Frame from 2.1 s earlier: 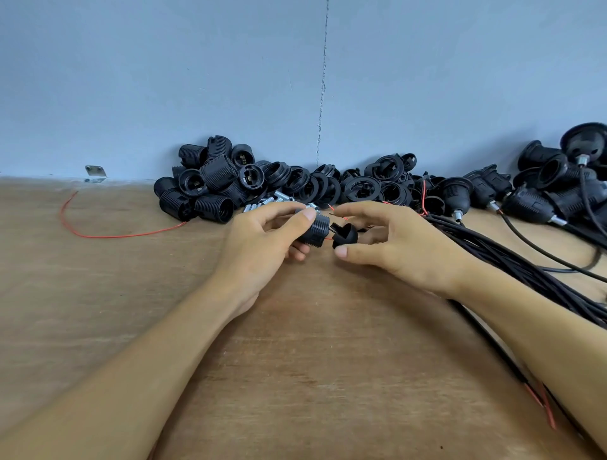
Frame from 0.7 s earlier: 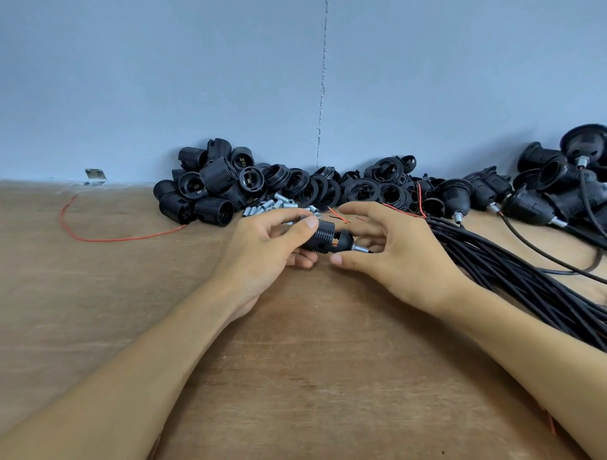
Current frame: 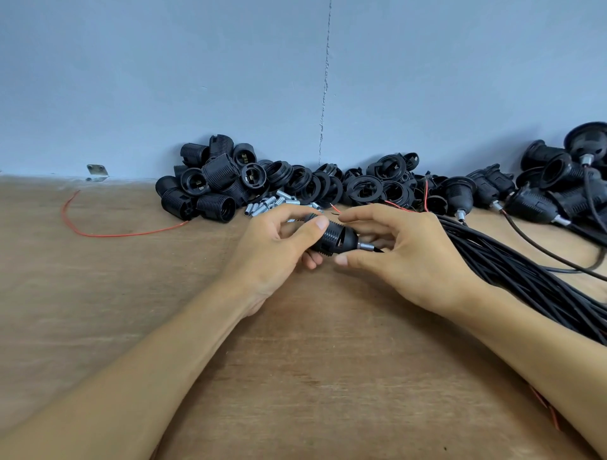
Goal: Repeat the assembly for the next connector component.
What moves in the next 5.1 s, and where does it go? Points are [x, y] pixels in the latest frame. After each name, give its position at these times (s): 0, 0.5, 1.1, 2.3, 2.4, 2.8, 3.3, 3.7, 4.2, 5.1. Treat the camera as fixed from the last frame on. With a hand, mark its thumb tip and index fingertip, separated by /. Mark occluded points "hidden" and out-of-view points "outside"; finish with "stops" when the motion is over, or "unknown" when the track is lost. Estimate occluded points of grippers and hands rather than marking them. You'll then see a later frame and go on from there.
black threaded lamp socket: [325, 237] [330, 239] [329, 244] [336, 238] [340, 237] [347, 231] [345, 235] [349, 230] [341, 234] [338, 222]
black socket cap with cable: [348, 240] [350, 244] [341, 254] [354, 241] [356, 239] [370, 231] [367, 236] [372, 233] [364, 239] [360, 229]
black plastic ring: hidden hidden hidden hidden hidden [314, 227] [313, 235] [300, 219] [319, 227] [319, 218]
left hand: [320, 220]/[323, 216] [329, 218]/[325, 215] [327, 212]/[337, 220] [327, 220]/[332, 213] [333, 229]/[332, 215] [314, 244]/[311, 218] [311, 239]/[314, 236] [308, 232]/[304, 233] [317, 232]/[322, 211] [320, 215]/[328, 197]
right hand: [338, 262]/[339, 218] [336, 263]/[338, 223] [321, 265]/[314, 201] [331, 256]/[326, 210] [338, 255]/[324, 214] [361, 245]/[341, 207] [350, 251]/[342, 214] [355, 247]/[347, 213] [346, 253]/[335, 210] [346, 234]/[338, 213]

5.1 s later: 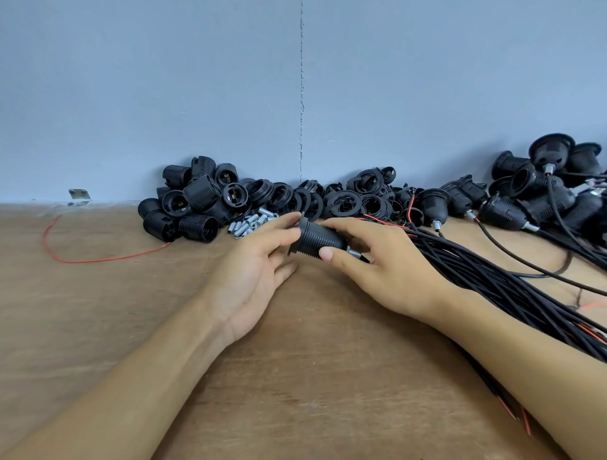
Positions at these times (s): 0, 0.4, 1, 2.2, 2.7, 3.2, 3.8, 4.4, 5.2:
black threaded lamp socket: [316, 239] [325, 227] [320, 238] [338, 219] [334, 220] [318, 245] [379, 158] [389, 171] [401, 186]
black socket cap with cable: [338, 245] [348, 233] [343, 241] [358, 224] [353, 225] [339, 246] [396, 165] [402, 179] [410, 194]
black plastic ring: [298, 235] [308, 222] [303, 236] [322, 217] [319, 215] [300, 246] [368, 153] [381, 165] [396, 179]
left hand: [298, 233]/[306, 215] [303, 243]/[294, 218] [284, 215]/[303, 232] [283, 203]/[322, 220] [269, 198]/[328, 223] [274, 196]/[332, 212] [298, 216]/[331, 253] [328, 255]/[338, 267] [305, 249]/[317, 249]
right hand: [324, 250]/[316, 230] [334, 239]/[329, 216] [328, 249]/[323, 222] [341, 234]/[341, 203] [339, 232]/[338, 203] [326, 256]/[313, 228] [382, 163]/[391, 144] [395, 172]/[390, 159] [347, 201]/[347, 194]

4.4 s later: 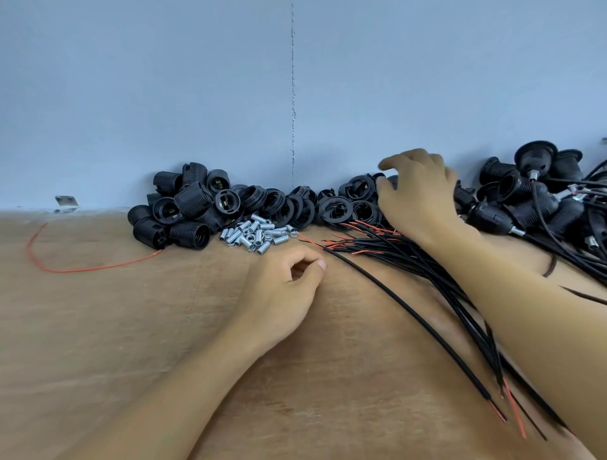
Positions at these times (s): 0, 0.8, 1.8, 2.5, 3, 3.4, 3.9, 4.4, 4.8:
black threaded lamp socket: [379, 178] [391, 194] stops
black socket cap with cable: [392, 185] [400, 202] stops
black plastic ring: [371, 172] [386, 186] stops
black plastic ring: [335, 211] hidden [277, 257] [300, 276] stops
small threaded metal tube: hidden hidden hidden hidden hidden hidden [280, 236] [288, 244] [286, 247]
left hand: [320, 263]/[330, 274] [298, 257]/[310, 257] [261, 252]/[267, 237] [268, 246]/[273, 244] [276, 250]/[277, 248] [279, 246]/[280, 254] [277, 238]/[284, 236] [288, 246]/[295, 240] [290, 248]/[298, 240]
right hand: [386, 178]/[381, 165] [339, 207]/[339, 200] [304, 233]/[299, 230] [294, 237]/[292, 234] [291, 230]/[292, 231] [287, 249]/[288, 247] [302, 236]/[300, 235] [299, 244]/[295, 237] [298, 235]/[298, 256]

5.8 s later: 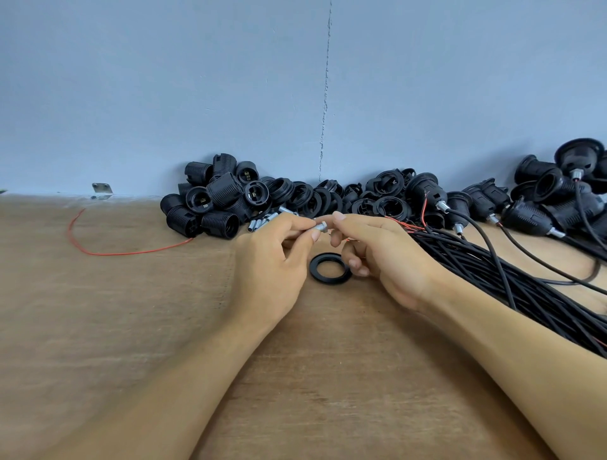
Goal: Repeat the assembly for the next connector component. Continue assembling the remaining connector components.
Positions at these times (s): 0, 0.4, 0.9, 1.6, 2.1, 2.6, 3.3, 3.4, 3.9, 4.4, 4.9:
small threaded metal tube: [320, 228] [320, 228] [320, 228] [315, 224] [313, 225] [308, 229] [308, 230] [307, 229] [319, 239] [320, 234] [326, 234]
small metal nut: [324, 226] [324, 227] [323, 228] [318, 223] [317, 224] [312, 228] [312, 229] [311, 228] [322, 239] [323, 234] [330, 233]
black domed socket cap: hidden hidden hidden hidden hidden hidden [326, 181] [323, 195] [332, 232] [335, 235] [342, 235]
left hand: [312, 231]/[316, 224] [313, 231]/[319, 228] [312, 230]/[318, 233] [308, 227]/[313, 231] [307, 225]/[312, 230] [300, 231]/[308, 229] [302, 230]/[307, 229] [300, 230]/[306, 227] [313, 234]/[319, 232] [310, 227]/[317, 229] [320, 236]/[325, 228]
right hand: [333, 217]/[321, 238] [336, 215]/[319, 226] [338, 212]/[320, 232] [337, 210]/[322, 234] [356, 221]/[349, 223] [353, 212]/[356, 205] [320, 194]/[332, 196] [316, 209]/[330, 207] [330, 240]/[336, 239] [335, 248]/[325, 224] [345, 214]/[334, 242]

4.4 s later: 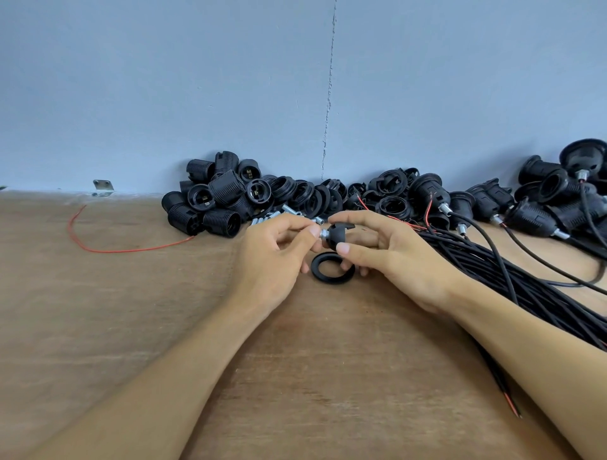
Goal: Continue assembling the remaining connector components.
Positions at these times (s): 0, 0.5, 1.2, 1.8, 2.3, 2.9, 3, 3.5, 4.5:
small threaded metal tube: [322, 233] [329, 233] [335, 236] [329, 231] [333, 235] [333, 236] [332, 234] [330, 233] [335, 231]
small metal nut: [325, 233] [333, 232] [338, 235] [332, 230] [336, 234] [336, 235] [335, 234] [332, 232] [338, 230]
black domed socket cap: [338, 234] [345, 234] [352, 236] [345, 231] [350, 234] [347, 237] [347, 235] [343, 232] [350, 229]
left hand: [313, 226]/[319, 228] [323, 235]/[328, 227] [328, 237]/[333, 233] [323, 232]/[329, 227] [325, 237]/[335, 232] stops
right hand: [337, 248]/[328, 222] [349, 213]/[337, 242] [357, 204]/[341, 237] [355, 205]/[349, 265] [354, 216]/[345, 231] [352, 220]/[349, 243] [353, 223]/[349, 242] [352, 215]/[342, 237] [352, 230]/[339, 223]

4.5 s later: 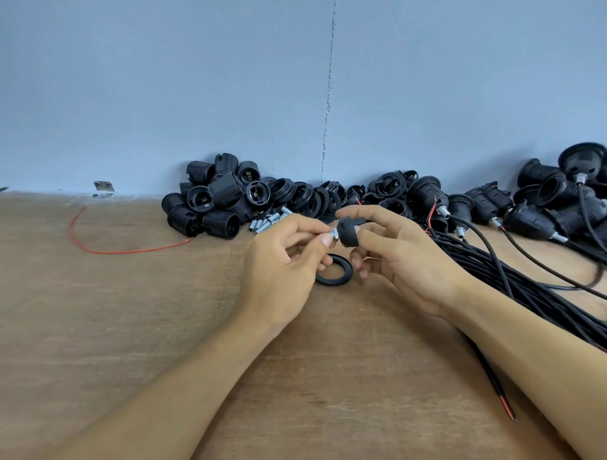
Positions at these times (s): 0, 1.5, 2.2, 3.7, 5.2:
small threaded metal tube: [333, 233] [336, 240] [332, 237] [334, 244] [343, 250]
small metal nut: [336, 232] [339, 239] [335, 237] [336, 243] [345, 249]
black domed socket cap: [348, 231] [353, 239] [346, 237] [346, 242] [357, 247]
left hand: [323, 237]/[332, 233] [328, 242]/[336, 237] [322, 240]/[330, 237] [327, 247]/[333, 243] [334, 250]/[341, 253]
right hand: [351, 233]/[337, 225] [355, 211]/[347, 233] [364, 194]/[337, 232] [346, 215]/[339, 253] [350, 211]/[348, 257]

